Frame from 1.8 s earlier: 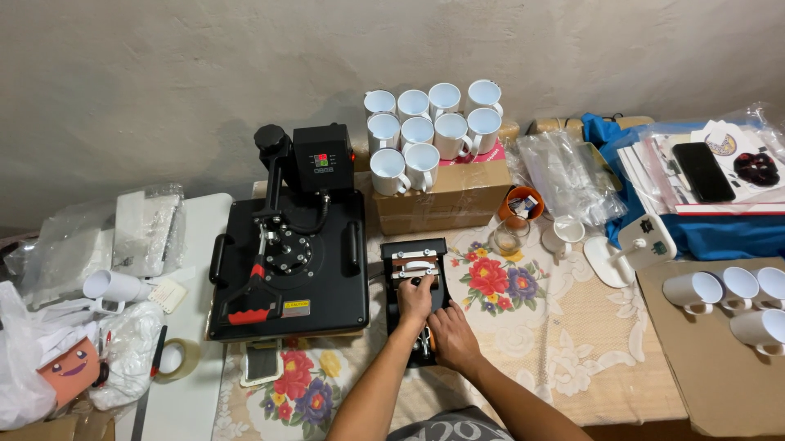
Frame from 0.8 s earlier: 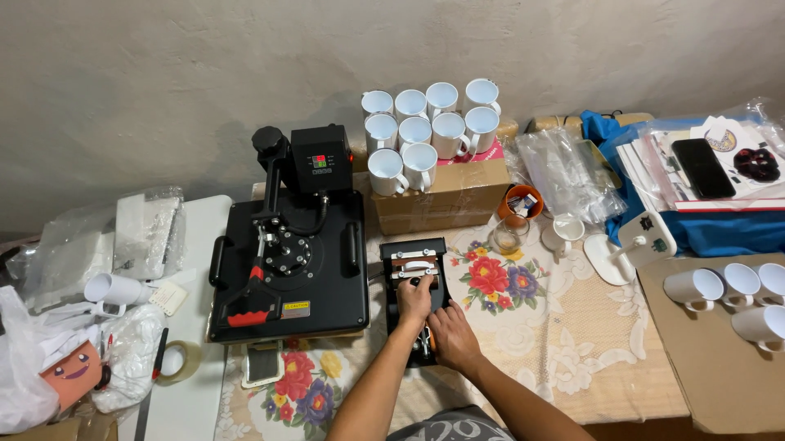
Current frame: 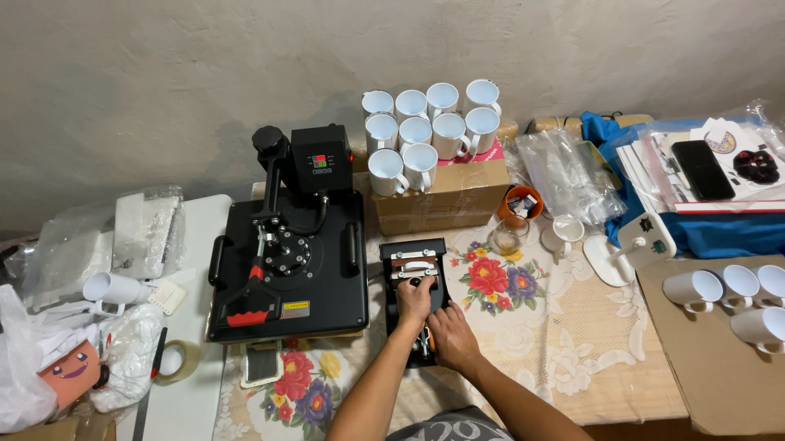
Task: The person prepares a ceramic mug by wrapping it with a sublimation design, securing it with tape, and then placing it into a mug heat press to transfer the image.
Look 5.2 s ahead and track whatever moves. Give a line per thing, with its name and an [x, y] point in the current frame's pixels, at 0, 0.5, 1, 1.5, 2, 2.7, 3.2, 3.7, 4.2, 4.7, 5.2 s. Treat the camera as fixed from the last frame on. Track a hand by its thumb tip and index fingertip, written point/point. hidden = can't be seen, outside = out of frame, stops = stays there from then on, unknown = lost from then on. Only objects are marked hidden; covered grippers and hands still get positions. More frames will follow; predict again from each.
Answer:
left hand: [432, 277]/[420, 295] [433, 277]/[420, 297] [432, 278]/[419, 297] [419, 264]/[418, 296] [422, 272]/[419, 295] stops

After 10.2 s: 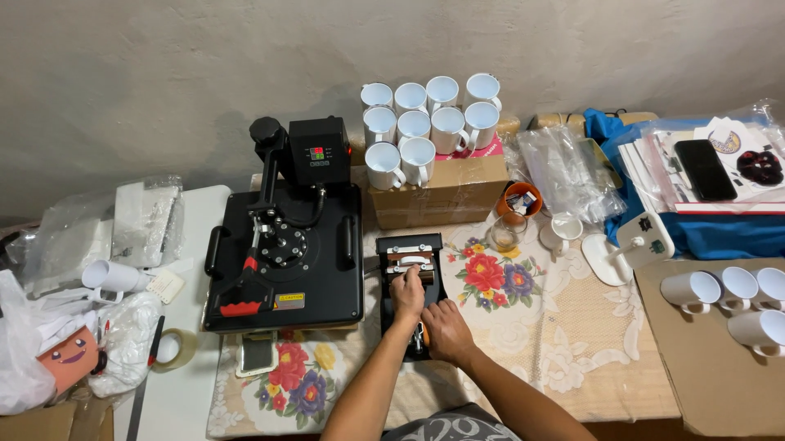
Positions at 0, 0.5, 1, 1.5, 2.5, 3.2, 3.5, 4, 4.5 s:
orange cloth: hidden hidden hidden hidden [425, 335] [427, 336] [429, 337] [447, 339] [418, 275]
left hand: [415, 266]/[415, 291] [415, 266]/[419, 292] [416, 266]/[419, 292] [415, 265]/[417, 291] [416, 267]/[425, 290] [419, 282]/[422, 307] [424, 308]/[422, 333] [453, 412]/[442, 434] [436, 391]/[424, 411]
right hand: [434, 333]/[427, 323] [435, 333]/[428, 324] [435, 334]/[428, 323] [436, 334]/[428, 324] [423, 332]/[427, 325] [435, 335]/[429, 325] [432, 337]/[429, 326] [440, 333]/[439, 310] [407, 273]/[412, 243]

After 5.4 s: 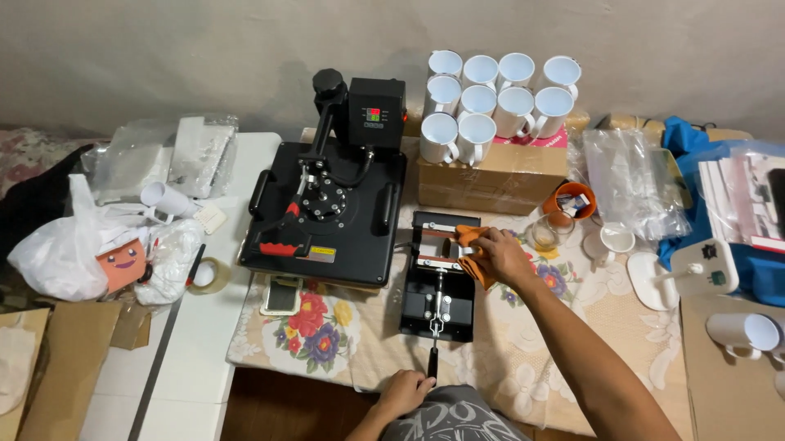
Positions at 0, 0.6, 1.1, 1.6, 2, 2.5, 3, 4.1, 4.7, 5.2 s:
white ceramic mug: [446, 247] [456, 244] [491, 271] [531, 309] [566, 331] [597, 341] [688, 375] [781, 377] [749, 357] [754, 346]
orange cloth: [475, 255] [460, 235] [513, 292] [534, 339] [569, 349] [593, 362] stops
curved tan liner sheet: hidden hidden [476, 253] [528, 293] stops
left hand: [437, 381]/[422, 398] [437, 389]/[421, 403] [431, 390]/[419, 394] [431, 396]/[417, 403] [450, 412]/[431, 415] [499, 424]/[480, 428] [515, 429]/[497, 430] outside outside [582, 438]/outside
right hand: [471, 254]/[472, 246] [455, 257]/[458, 243] [513, 285]/[519, 273] [541, 331]/[552, 324] [580, 350]/[583, 340] [606, 351]/[610, 345] [679, 398]/[689, 403] [747, 392]/[764, 401] [740, 376]/[740, 373] [741, 363]/[739, 365]

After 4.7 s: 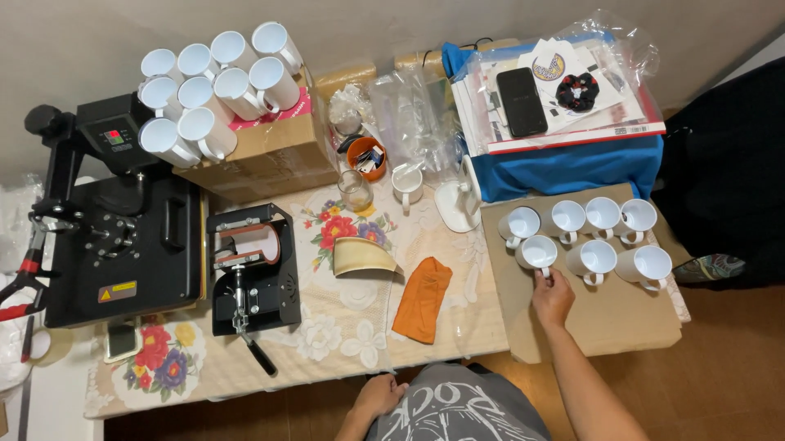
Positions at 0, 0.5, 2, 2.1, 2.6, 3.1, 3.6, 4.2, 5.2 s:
white ceramic mug: [536, 254] [536, 243] [541, 233] [541, 233] [541, 232] [537, 219] [530, 215] stops
white ceramic mug: [519, 224] [519, 224] [496, 220] stops
white ceramic mug: [565, 218] [565, 218] [565, 218] [565, 218] [565, 218] [565, 218] [565, 218] [570, 209] [557, 205]
left hand: [408, 382]/[394, 394] [422, 372]/[410, 383] [425, 372]/[414, 384] [424, 372]/[414, 383] stops
right hand: [539, 271]/[543, 268] [536, 260]/[538, 262] [499, 238]/[500, 247] [502, 244]/[503, 255] [512, 256]/[524, 257] [533, 240]/[533, 247] [545, 246]/[562, 242] [584, 226]/[585, 222] [617, 230]/[654, 212]

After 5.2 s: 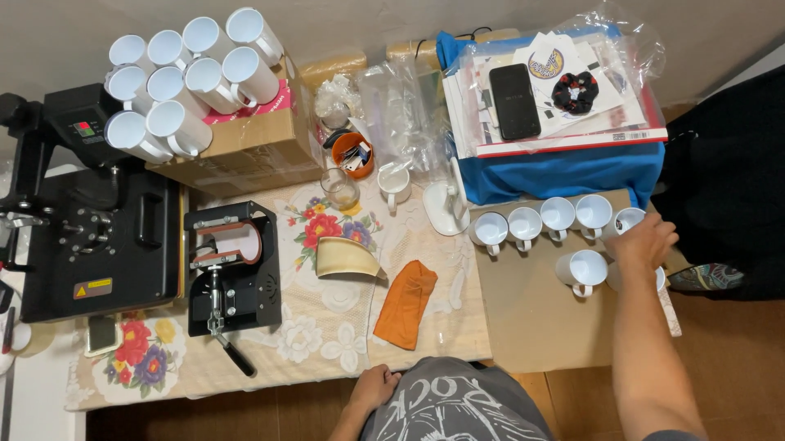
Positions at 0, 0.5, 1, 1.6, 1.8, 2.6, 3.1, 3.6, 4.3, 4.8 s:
white ceramic mug with dark mark: [628, 223] [630, 206] [590, 196] [590, 196] [590, 196] hidden hidden hidden hidden hidden
left hand: [400, 373]/[388, 384] [399, 372]/[387, 383] [396, 379]/[386, 390] [351, 398]/[343, 416] [326, 407]/[322, 424] [313, 422]/[305, 440] [295, 387]/[286, 402] [254, 379]/[237, 391] [228, 358]/[240, 352] [245, 357]/[243, 363]
right hand: [607, 240]/[647, 223] [611, 217]/[646, 197] [640, 191]/[675, 180] outside outside unknown

